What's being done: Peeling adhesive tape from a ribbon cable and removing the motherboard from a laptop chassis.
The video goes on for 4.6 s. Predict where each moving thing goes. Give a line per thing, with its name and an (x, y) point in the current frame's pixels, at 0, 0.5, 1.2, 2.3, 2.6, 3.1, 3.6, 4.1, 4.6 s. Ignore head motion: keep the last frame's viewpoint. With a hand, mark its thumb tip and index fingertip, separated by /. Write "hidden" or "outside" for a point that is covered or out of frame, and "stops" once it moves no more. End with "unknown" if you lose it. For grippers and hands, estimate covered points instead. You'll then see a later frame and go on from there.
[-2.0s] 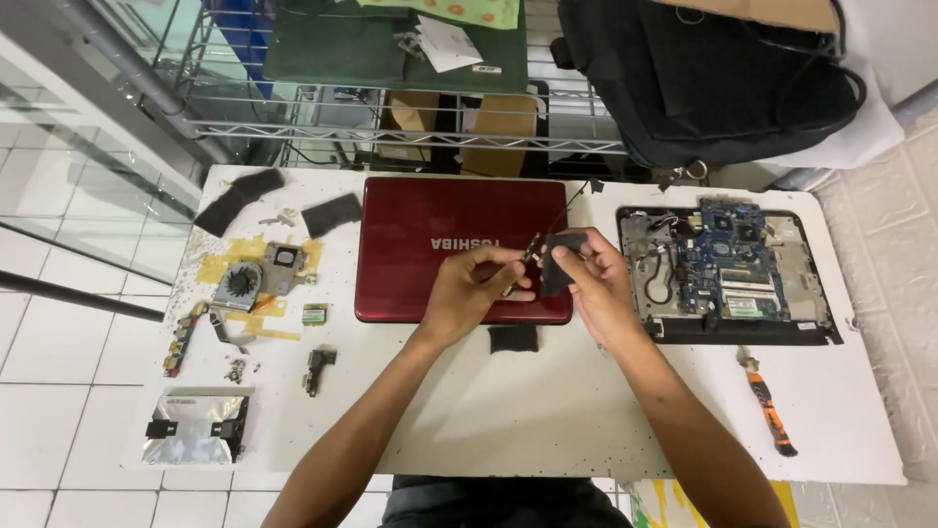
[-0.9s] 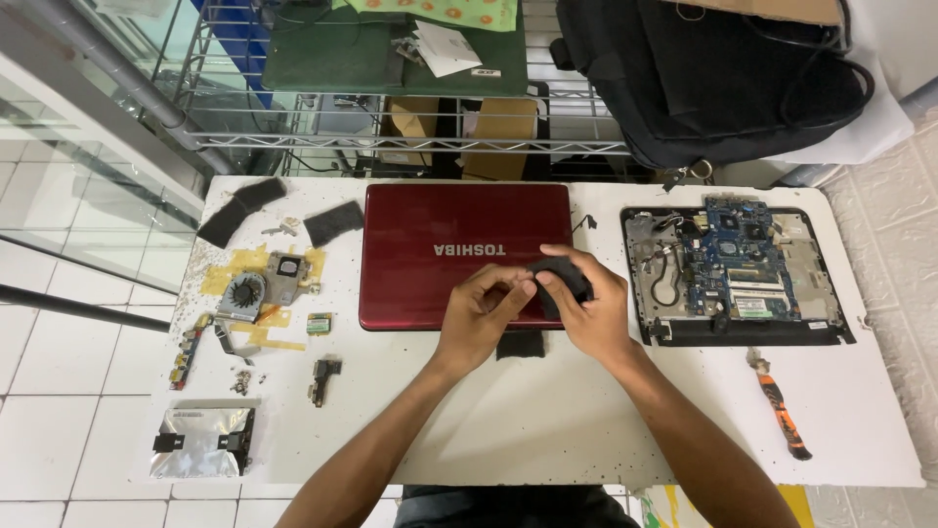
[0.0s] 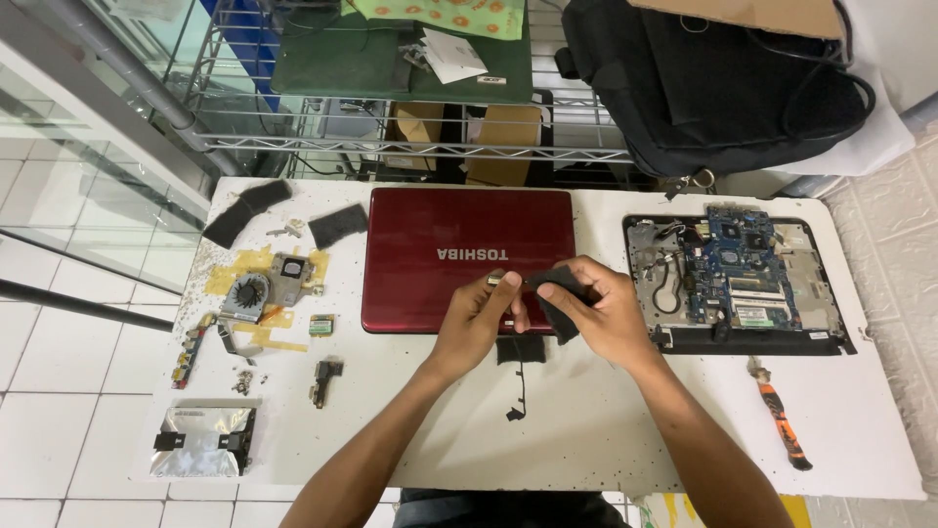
thin black cable with connectors: (519, 331) (535, 340) (527, 340) (524, 332) (523, 333) (526, 335) (525, 337) stops
black cloth piece: (558, 298) (556, 302) (558, 299) (571, 271) (573, 280) (570, 276) (569, 274) (571, 284) (572, 285)
right hand: (546, 285)/(551, 282) (538, 283)/(545, 282) (546, 285)/(547, 278) (575, 258)/(568, 250) (572, 270)/(568, 264) (571, 261)/(562, 261) (566, 260)/(560, 272) (557, 266)/(556, 262) (568, 270)/(563, 255)

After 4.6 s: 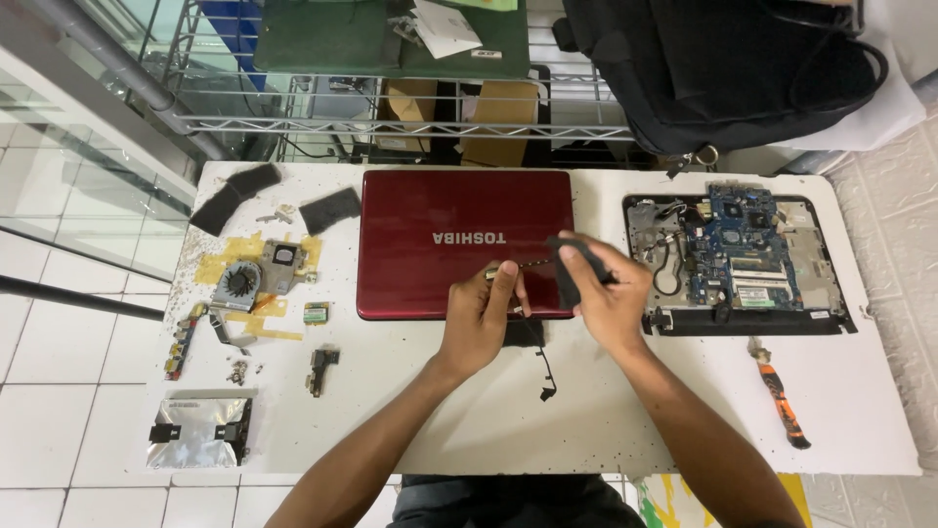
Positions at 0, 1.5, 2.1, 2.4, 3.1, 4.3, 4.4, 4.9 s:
black cloth piece: (573, 267) (572, 262) (547, 289) (555, 279) (567, 265) (556, 270) (567, 263) (566, 273)
right hand: (569, 252)/(563, 237) (571, 246)/(562, 226) (530, 274)/(522, 256) (551, 263)/(543, 241) (569, 250)/(560, 230) (552, 253)/(543, 238) (573, 247)/(558, 232) (570, 257)/(557, 246)

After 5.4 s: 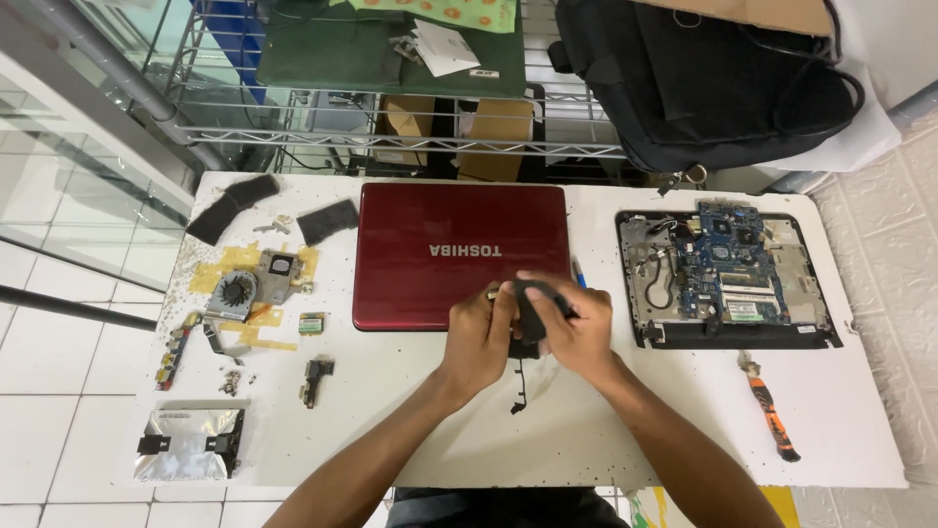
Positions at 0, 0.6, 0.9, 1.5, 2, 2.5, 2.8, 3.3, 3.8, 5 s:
black cloth piece: (536, 307) (546, 288) (533, 308) (550, 280) (555, 278) (557, 278) (538, 292) (542, 282) (544, 282) (534, 306)
right hand: (527, 289)/(519, 276) (536, 271)/(524, 258) (520, 293)/(510, 275) (547, 265)/(534, 242) (561, 266)/(548, 243) (565, 263)/(548, 244) (528, 276)/(514, 261) (543, 265)/(530, 245) (543, 264)/(529, 242) (530, 288)/(518, 267)

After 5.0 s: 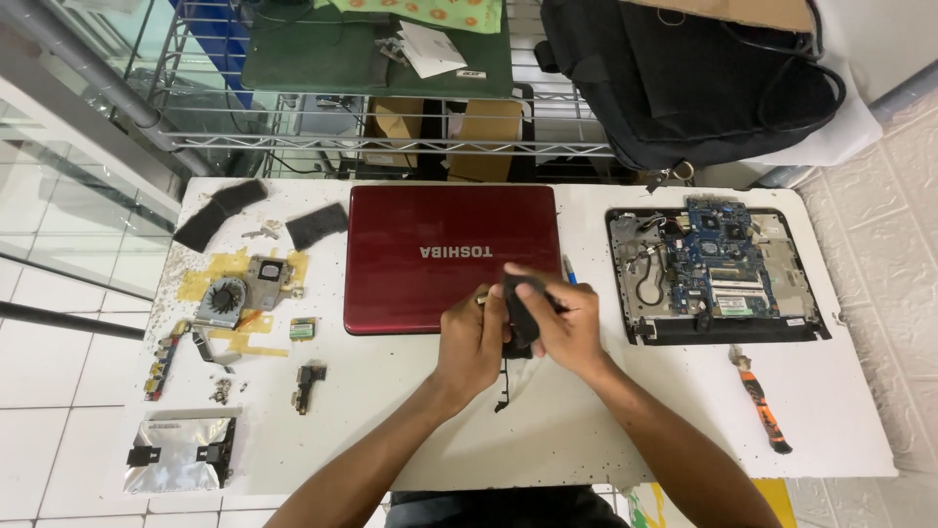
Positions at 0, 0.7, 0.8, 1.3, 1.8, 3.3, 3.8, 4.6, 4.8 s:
thin black cable with connectors: (504, 359) (500, 355) (502, 351) (503, 350) (502, 352) (504, 360) (501, 363) (498, 369) (490, 347)
black cloth piece: (525, 305) (535, 284) (549, 277) (546, 278) (549, 279) (518, 313) (517, 308) (529, 313) (558, 279)
right hand: (520, 287)/(508, 267) (533, 268)/(520, 250) (557, 261)/(541, 241) (552, 263)/(539, 244) (558, 264)/(544, 245) (520, 283)/(507, 269) (526, 276)/(516, 259) (532, 288)/(526, 274) (567, 268)/(563, 245)

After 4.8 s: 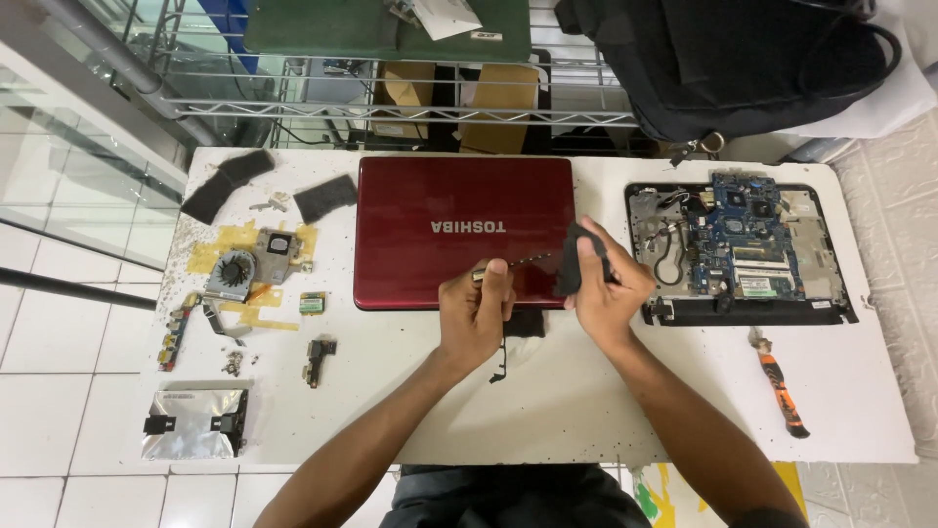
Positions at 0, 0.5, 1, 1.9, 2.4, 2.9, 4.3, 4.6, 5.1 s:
thin black cable with connectors: (504, 326) (503, 322) (497, 324) (510, 275) (516, 274) (524, 299) (522, 282) stops
black cloth piece: (577, 257) (565, 254) (570, 250) (543, 291) (555, 277) (561, 273) (565, 281) (563, 286) (575, 275)
left hand: (498, 263)/(508, 310) (494, 261)/(504, 305) (485, 257)/(497, 307) (497, 265)/(511, 305) (508, 260)/(513, 307) (549, 304)/(527, 308) (518, 282)/(525, 314) stops
right hand: (587, 245)/(584, 221) (571, 238)/(569, 215) (580, 237)/(576, 213) (516, 278)/(508, 278) (522, 266)/(525, 273) (532, 259)/(533, 264) (536, 263)/(536, 262) (531, 272)/(533, 266) (550, 261)/(557, 270)

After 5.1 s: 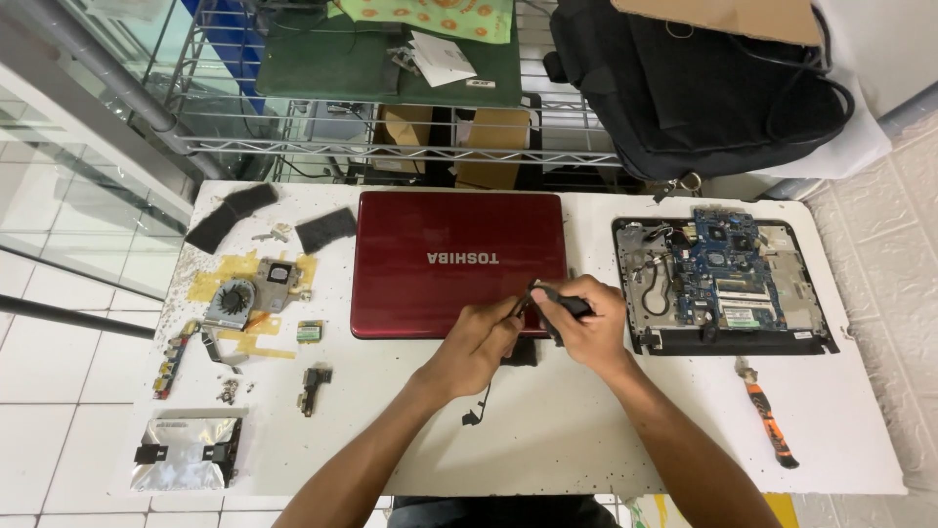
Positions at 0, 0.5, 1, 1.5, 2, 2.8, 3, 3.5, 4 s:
black cloth piece: (564, 307) (551, 328) (556, 318) (565, 310) (552, 327) (559, 315) (568, 302) (547, 309) (553, 301)
left hand: (511, 317)/(519, 345) (508, 316)/(518, 344) (509, 321)/(514, 348) (509, 321)/(517, 348) (510, 320)/(517, 348) (508, 322)/(510, 348) (510, 321)/(513, 347) (525, 314)/(524, 347) (520, 300)/(527, 337)
right hand: (540, 293)/(547, 302) (519, 321)/(542, 333) (528, 306)/(550, 324) (543, 294)/(564, 312) (522, 314)/(549, 332) (536, 300)/(561, 316) (560, 277)/(575, 298) (531, 285)/(540, 292) (538, 282)/(541, 274)

